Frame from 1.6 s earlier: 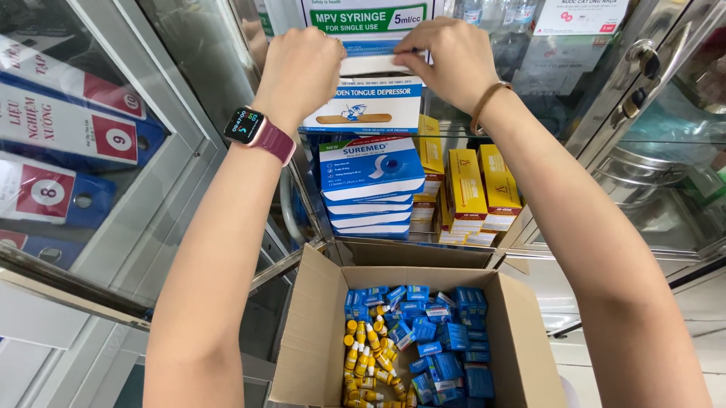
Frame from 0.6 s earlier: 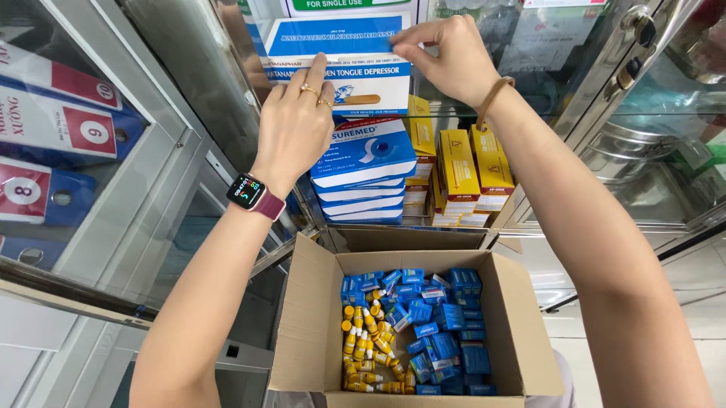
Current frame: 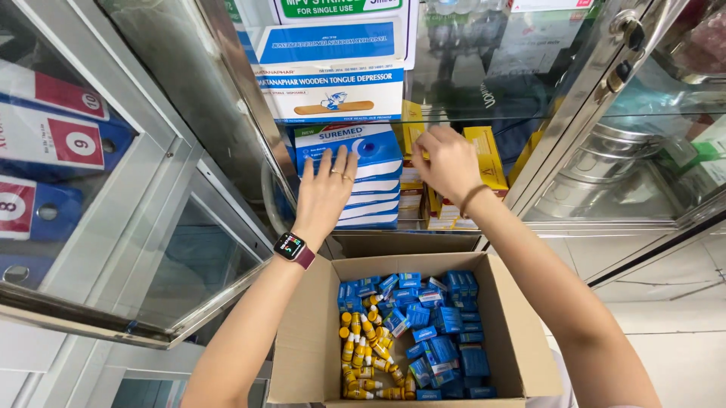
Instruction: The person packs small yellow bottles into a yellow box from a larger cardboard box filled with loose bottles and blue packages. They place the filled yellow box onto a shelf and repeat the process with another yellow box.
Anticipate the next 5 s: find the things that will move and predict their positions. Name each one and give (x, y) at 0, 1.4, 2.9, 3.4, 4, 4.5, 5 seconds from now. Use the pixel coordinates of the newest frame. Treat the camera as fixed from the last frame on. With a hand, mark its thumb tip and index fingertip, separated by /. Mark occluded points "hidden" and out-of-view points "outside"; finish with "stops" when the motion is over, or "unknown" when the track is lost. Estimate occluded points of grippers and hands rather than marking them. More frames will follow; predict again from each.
yellow carton with white interior: (485, 161) (475, 191) (532, 330) (527, 330) (520, 307) (500, 280) (505, 284)
small yellow bottle: hidden hidden hidden hidden (385, 299) (448, 303) (527, 308)
left hand: (342, 180)/(352, 151) (347, 185)/(352, 140) (474, 305)/(483, 304) (359, 297)/(356, 296) (394, 300)/(391, 296) (527, 306)/(532, 304) (385, 262)/(381, 267)
right hand: (414, 148)/(424, 154) (550, 177)/(554, 171) (581, 357)/(583, 321) (576, 375)/(573, 336) (566, 347)/(565, 312) (550, 319)/(545, 286) (553, 321)/(549, 287)

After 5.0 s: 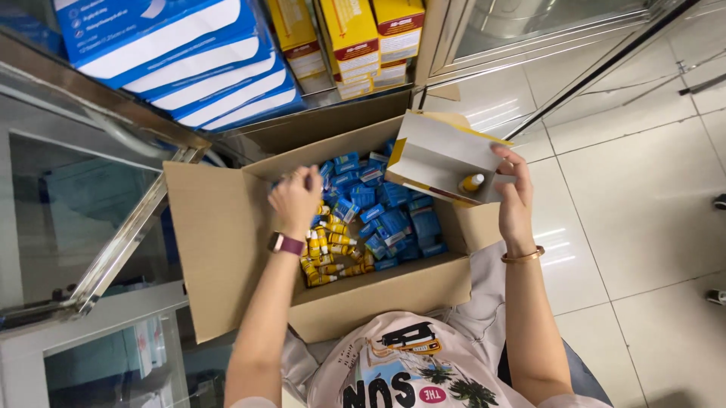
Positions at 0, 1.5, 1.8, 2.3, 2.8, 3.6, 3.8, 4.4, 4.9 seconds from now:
small yellow bottle: hidden hidden hidden hidden hidden hidden (415, 195) (437, 181) (452, 172)
left hand: (314, 169)/(312, 176) (472, 196)/(469, 191) (474, 197)/(469, 197) (342, 238)/(337, 237) (323, 212)/(320, 211) (320, 207)/(325, 208) (398, 195)/(403, 191) (450, 162)/(448, 162) (297, 209)/(300, 211)
right hand: (500, 189)/(494, 153) (494, 186)/(487, 154) (494, 185)/(488, 155) (500, 183)/(496, 151) (507, 181)/(505, 148) (485, 179)/(485, 150) stops

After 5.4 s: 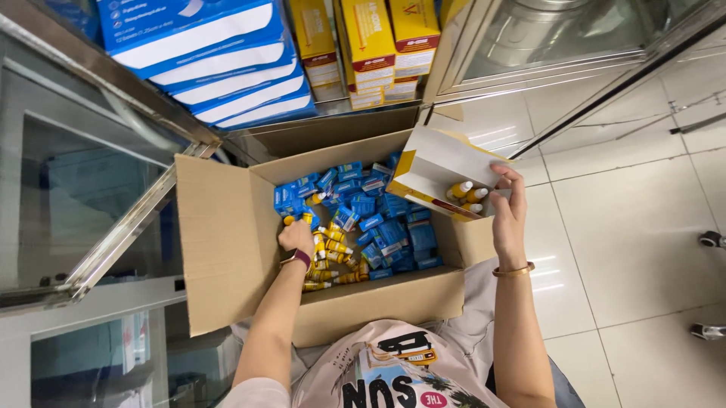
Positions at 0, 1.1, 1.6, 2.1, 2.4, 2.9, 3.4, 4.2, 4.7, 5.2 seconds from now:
small yellow bottle: (306, 219) hidden (457, 206) stops
small yellow bottle: hidden hidden hidden hidden (394, 207) (419, 198) (441, 191) stops
small yellow bottle: hidden hidden hidden hidden hidden hidden hidden hidden (432, 228) (450, 201)
left hand: (300, 227)/(302, 231) (465, 209)/(459, 207) (319, 196)/(320, 198) (320, 202)/(322, 206) (390, 202)/(388, 198) (441, 191)/(444, 192) (313, 185)/(306, 197) (329, 243)/(322, 230) (433, 243)/(447, 209) (457, 208)/(446, 201)

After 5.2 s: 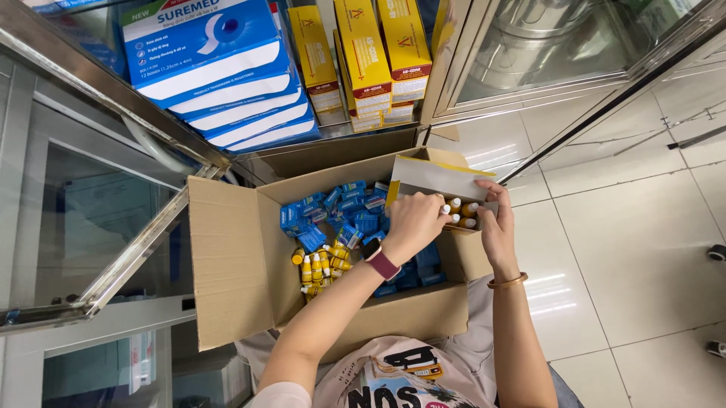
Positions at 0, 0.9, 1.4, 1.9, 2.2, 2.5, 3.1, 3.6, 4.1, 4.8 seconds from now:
small yellow bottle: hidden hidden hidden hidden (321, 228) (384, 223) hidden hidden hidden (417, 215)
left hand: (452, 217)/(442, 210) (316, 188)/(314, 196) (305, 245)/(307, 249) (311, 245)/(304, 239) (321, 234)/(314, 232) (388, 233)/(385, 200) (422, 213)/(425, 212) (442, 198)/(431, 195) (435, 200)/(428, 200) (376, 203)/(376, 198)

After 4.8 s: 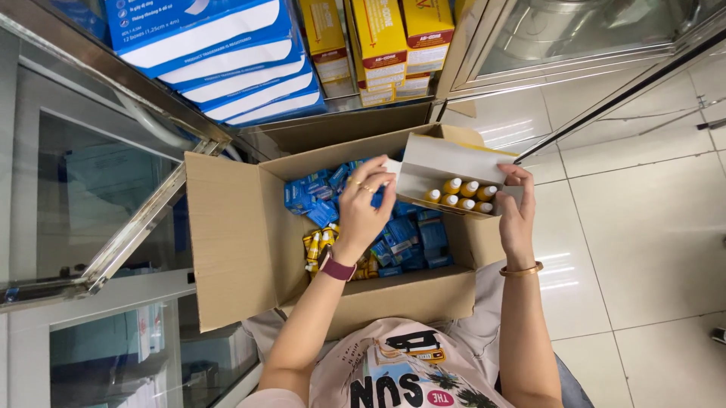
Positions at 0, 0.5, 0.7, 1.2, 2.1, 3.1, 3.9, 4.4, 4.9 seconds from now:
yellow carton with white interior: (454, 178) (453, 177) (454, 176) (456, 179) (453, 182) (439, 188) (447, 184) (473, 177) (474, 176)
small yellow bottle: (485, 193) (487, 191) (485, 192) (485, 194) (483, 194) (475, 196) (478, 195) (502, 197) (505, 198)
small yellow bottle: (483, 207) (484, 206) (483, 207) (483, 208) (480, 209) (473, 210) (475, 209) (501, 210) (504, 212)
small yellow bottle: (468, 189) (469, 187) (468, 188) (468, 189) (464, 191) (453, 195) (450, 193) (487, 189) (492, 189)
small yellow bottle: (465, 204) (466, 203) (465, 203) (466, 205) (461, 206) (455, 210) (454, 207) (488, 202) (490, 204)
small yellow bottle: (451, 186) (451, 184) (450, 185) (451, 187) (447, 189) (436, 194) (437, 189) (473, 179) (476, 181)
small yellow bottle: (448, 201) (450, 199) (448, 199) (449, 202) (442, 203) (435, 209) (439, 204) (475, 193) (478, 197)
small yellow bottle: (432, 196) (433, 195) (431, 195) hidden hidden hidden hidden (463, 185) (465, 188)
small yellow bottle: hidden hidden hidden (431, 186) hidden (419, 193) (443, 180) (458, 171) (461, 174)
left hand: (392, 181)/(391, 177) (331, 233)/(321, 225) (326, 233)/(324, 227) (425, 194)/(428, 185) (428, 186)/(432, 187) (405, 213)/(406, 214) (426, 196)/(426, 200) (367, 163)/(363, 163) (326, 231)/(317, 224)
right hand: (501, 198)/(502, 172) (502, 198)/(503, 171) (501, 196)/(502, 170) (500, 197)/(501, 171) (498, 199)/(500, 172) (490, 200)/(489, 174) (496, 201)/(498, 176) (517, 205)/(529, 180) (521, 207)/(538, 179)

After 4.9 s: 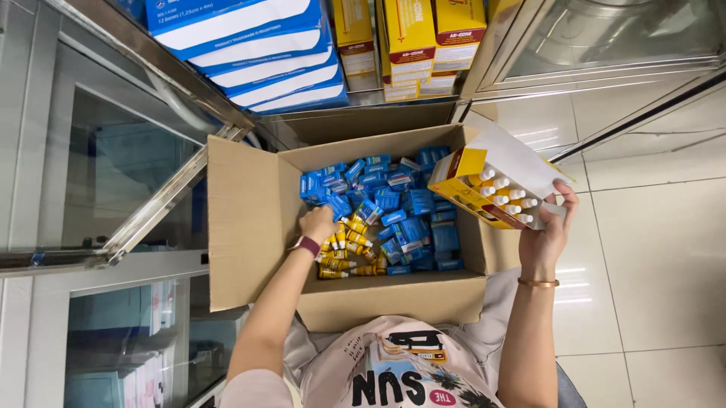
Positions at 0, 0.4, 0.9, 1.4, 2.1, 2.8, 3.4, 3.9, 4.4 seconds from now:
small yellow bottle: hidden hidden (447, 201) (454, 186) (462, 171) (462, 172) stops
small yellow bottle: hidden hidden hidden hidden hidden hidden hidden (367, 227) (442, 181)
left hand: (338, 226)/(330, 218) (325, 223)/(327, 225) (444, 195)/(436, 190) (480, 169)/(487, 164) (450, 156)/(441, 154) (370, 166)/(358, 180) (369, 227)/(354, 215) (362, 225)/(375, 219) (439, 169)/(448, 166)

